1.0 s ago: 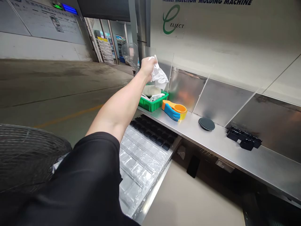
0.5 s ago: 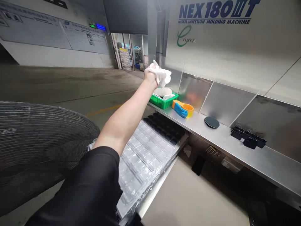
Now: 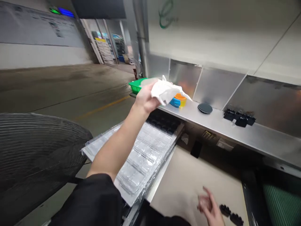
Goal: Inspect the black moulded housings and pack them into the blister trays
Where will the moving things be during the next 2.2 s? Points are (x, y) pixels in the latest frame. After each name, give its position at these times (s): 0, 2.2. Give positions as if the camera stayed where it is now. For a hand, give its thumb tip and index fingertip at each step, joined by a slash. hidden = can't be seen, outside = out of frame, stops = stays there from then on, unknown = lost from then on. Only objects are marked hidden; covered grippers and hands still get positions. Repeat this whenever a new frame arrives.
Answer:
white cotton glove: (165, 92) (206, 184)
left hand: (161, 79)/(172, 86) (176, 114)/(175, 117)
right hand: (198, 187)/(202, 172) (202, 188)/(199, 187)

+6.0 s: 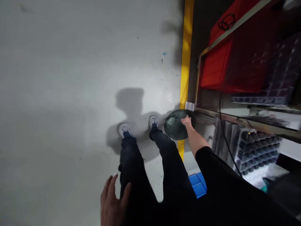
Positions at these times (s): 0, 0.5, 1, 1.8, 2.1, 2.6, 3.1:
white paper tissue: (190, 106) (189, 99) hidden hidden hidden outside outside

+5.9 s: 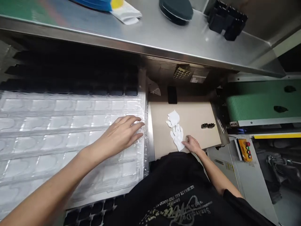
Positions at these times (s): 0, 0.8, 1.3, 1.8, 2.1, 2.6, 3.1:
white cotton glove: (177, 136) (180, 143) (189, 142) (183, 139) (182, 140) (188, 140) (198, 139)
left hand: (144, 132)/(145, 127) (175, 141)/(184, 140) (188, 139)/(194, 137) (191, 151)/(185, 148) (186, 150)/(182, 149) (198, 151)/(194, 147) (201, 140)/(200, 140)
right hand: (184, 142)/(186, 138) (192, 153)/(187, 148) (194, 154)/(192, 151) (189, 150)/(189, 150) (189, 149)/(190, 150) (194, 146)/(194, 148) (205, 140)/(202, 142)

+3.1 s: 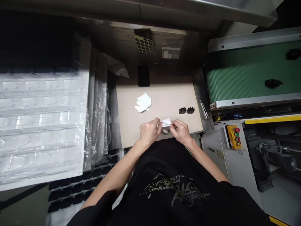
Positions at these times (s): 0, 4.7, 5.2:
white cotton glove: (166, 124) (162, 96) (160, 115)
left hand: (164, 125)/(161, 125) (158, 74)/(176, 77) (145, 80)/(178, 80)
right hand: (170, 125)/(168, 127) (156, 116)/(160, 122) (153, 120)/(153, 120)

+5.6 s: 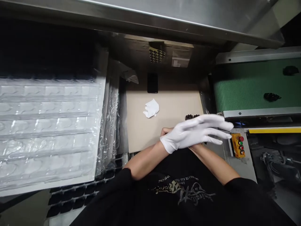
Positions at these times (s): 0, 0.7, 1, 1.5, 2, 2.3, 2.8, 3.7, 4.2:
white cotton glove: (193, 132) (151, 121) (153, 139) (158, 107) (159, 135) (161, 132) (162, 134) (162, 126) (165, 133)
white cotton glove: (151, 109) (157, 107) (160, 118) (165, 117) (168, 120) (171, 123) (171, 121) (177, 114) (175, 119)
left hand: (199, 112)/(220, 119) (161, 115)/(161, 117) (164, 130)/(164, 128) (165, 102)/(166, 100) (173, 130)/(170, 130) (173, 127)/(171, 130) (174, 128)/(170, 130) (175, 123)/(172, 122) (173, 127)/(174, 126)

